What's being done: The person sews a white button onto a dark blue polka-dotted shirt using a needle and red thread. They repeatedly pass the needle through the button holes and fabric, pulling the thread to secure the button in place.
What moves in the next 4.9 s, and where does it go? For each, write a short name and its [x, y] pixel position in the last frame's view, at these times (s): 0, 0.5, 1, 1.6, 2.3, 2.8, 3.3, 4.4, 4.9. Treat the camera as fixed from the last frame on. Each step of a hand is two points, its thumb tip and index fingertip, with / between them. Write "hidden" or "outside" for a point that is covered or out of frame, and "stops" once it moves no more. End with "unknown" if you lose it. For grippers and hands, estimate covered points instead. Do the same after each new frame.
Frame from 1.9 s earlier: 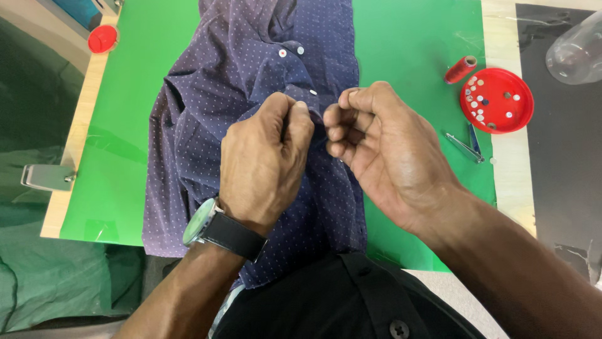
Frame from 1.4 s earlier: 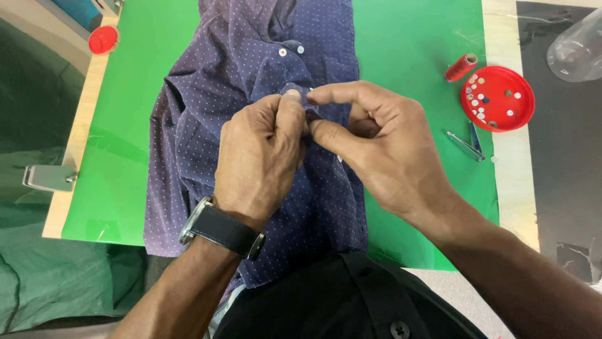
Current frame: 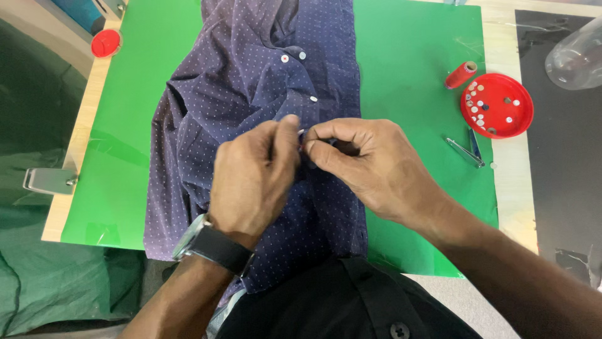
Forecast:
length of red thread: hidden [302, 135] [303, 137] [304, 139] [312, 147] [311, 128] [309, 127] [325, 132] [308, 132]
left hand: [289, 118]/[288, 159] [289, 147]/[295, 125] [296, 148]/[303, 128] [293, 138]/[288, 131] [296, 136]/[288, 137] [298, 123]/[294, 127] [298, 121]/[296, 127] [301, 118]/[308, 149] [300, 120]/[308, 157]
right hand: [313, 151]/[305, 148] [308, 147]/[308, 135] [314, 149]/[313, 141] [314, 147]/[318, 141] [312, 158]/[317, 143] [315, 152]/[316, 139] [318, 135]/[310, 134] [325, 139]/[327, 112] [315, 142]/[303, 134]

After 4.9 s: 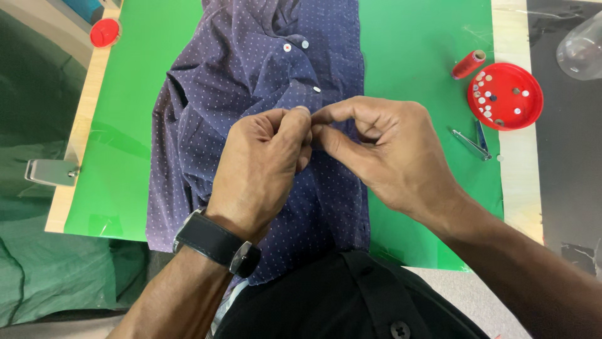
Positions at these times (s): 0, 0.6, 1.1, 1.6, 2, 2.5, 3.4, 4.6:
length of red thread: [313, 123] [307, 137] [308, 136] [309, 136] [308, 134] [310, 132] [305, 113] hidden
left hand: [305, 111]/[313, 149] [288, 118]/[289, 96] [288, 138]/[313, 130] [300, 139]/[297, 123] [300, 135]/[293, 123] [303, 129]/[293, 126] [291, 115]/[291, 119] [313, 121]/[310, 112]
right hand: [321, 134]/[308, 126] [315, 139]/[309, 135] [315, 147]/[304, 150] [324, 137]/[326, 126] [322, 137]/[324, 137] [322, 140]/[322, 133] [327, 132]/[331, 119] [329, 116]/[318, 128]

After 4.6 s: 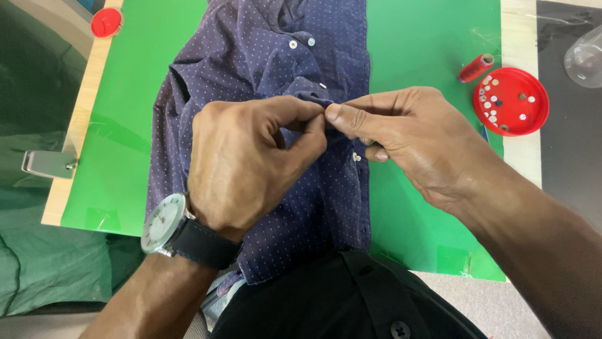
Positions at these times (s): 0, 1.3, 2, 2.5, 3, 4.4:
length of red thread: hidden hidden [345, 110] [348, 88] [342, 77] [331, 88]
left hand: [323, 120]/[319, 111] [333, 124]/[333, 111] [339, 112]/[331, 101] [343, 95]/[344, 102] [333, 92]/[338, 84] [329, 93]/[319, 92]
right hand: [339, 116]/[327, 127] [351, 118]/[361, 138] [351, 110]/[348, 114] [351, 89]/[363, 87] [355, 84]/[349, 75] [350, 94]/[334, 91]

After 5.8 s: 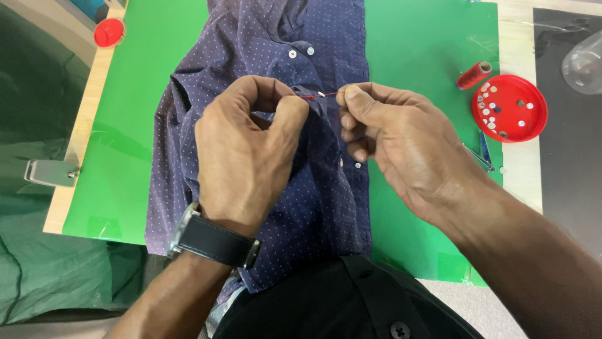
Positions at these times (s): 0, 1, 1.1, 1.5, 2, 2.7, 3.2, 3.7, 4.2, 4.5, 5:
length of red thread: [316, 96] [314, 109] [315, 113] [313, 125] [311, 123] [308, 141] [309, 133] [313, 130] hidden hidden hidden
left hand: [290, 101]/[288, 104] [296, 125]/[301, 140] [297, 132]/[297, 140] [298, 134]/[302, 143] [295, 135]/[294, 138] [293, 135]/[292, 141] [290, 127]/[300, 150] [301, 137]/[305, 138] [298, 121]/[302, 137] [309, 125]/[309, 124] [316, 136]/[305, 139]
right hand: [352, 90]/[338, 112] [337, 94]/[321, 112] [341, 99]/[327, 122] [340, 113]/[332, 130] [361, 103]/[345, 99] [321, 147]/[317, 135] [330, 149]/[331, 138] [334, 135]/[322, 139] [316, 154]/[318, 145] [336, 122]/[323, 141] [342, 123]/[339, 141]

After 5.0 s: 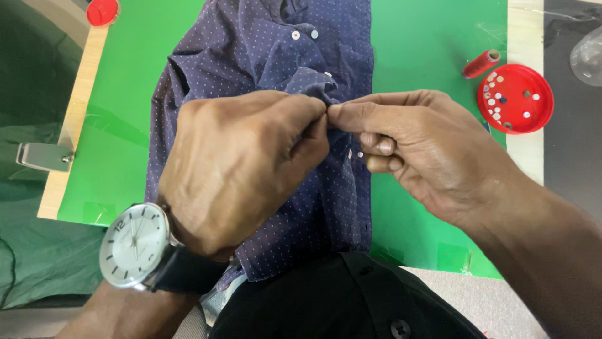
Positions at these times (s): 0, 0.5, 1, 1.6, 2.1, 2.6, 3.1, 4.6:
length of red thread: hidden hidden hidden [330, 103] [332, 116] [322, 127] [301, 124] hidden
left hand: [317, 129]/[307, 131] [321, 132]/[298, 144] [329, 153]/[315, 146] [299, 116]/[305, 97] [321, 109]/[362, 91] [304, 112]/[294, 105] [289, 128]/[274, 123] [287, 128]/[293, 129]
right hand: [345, 115]/[341, 134] [347, 107]/[341, 128] [337, 123]/[359, 151] [342, 117]/[338, 134] [334, 124]/[332, 151] [341, 136]/[333, 153] [315, 139]/[311, 138] [309, 143]/[301, 133]

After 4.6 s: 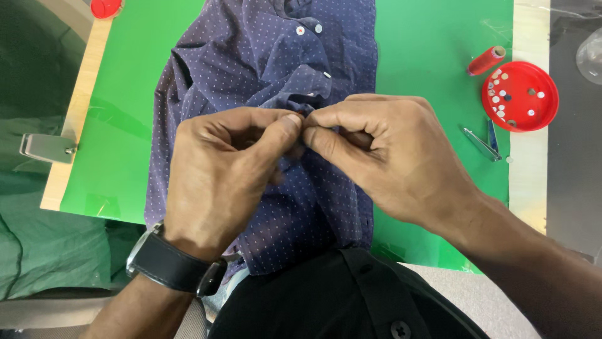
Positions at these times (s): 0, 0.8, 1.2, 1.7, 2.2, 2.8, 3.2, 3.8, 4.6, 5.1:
length of red thread: hidden hidden hidden hidden hidden [339, 77] [348, 70] [339, 78] [330, 87] [326, 87]
left hand: [290, 123]/[297, 125] [313, 145]/[293, 149] [312, 152]/[294, 156] [318, 130]/[325, 109] [320, 112]/[315, 93] [326, 89]/[325, 90] [333, 97]/[338, 77] [331, 126]/[328, 94] [315, 107]/[310, 91] [324, 99]/[314, 84]
right hand: [312, 137]/[305, 129] [333, 124]/[326, 137] [331, 129]/[326, 143] [345, 112]/[352, 127] [343, 107]/[357, 127] [344, 83]/[344, 83] [355, 78]/[351, 72] [350, 88]/[328, 81] [340, 83]/[341, 104] [351, 90]/[326, 101]

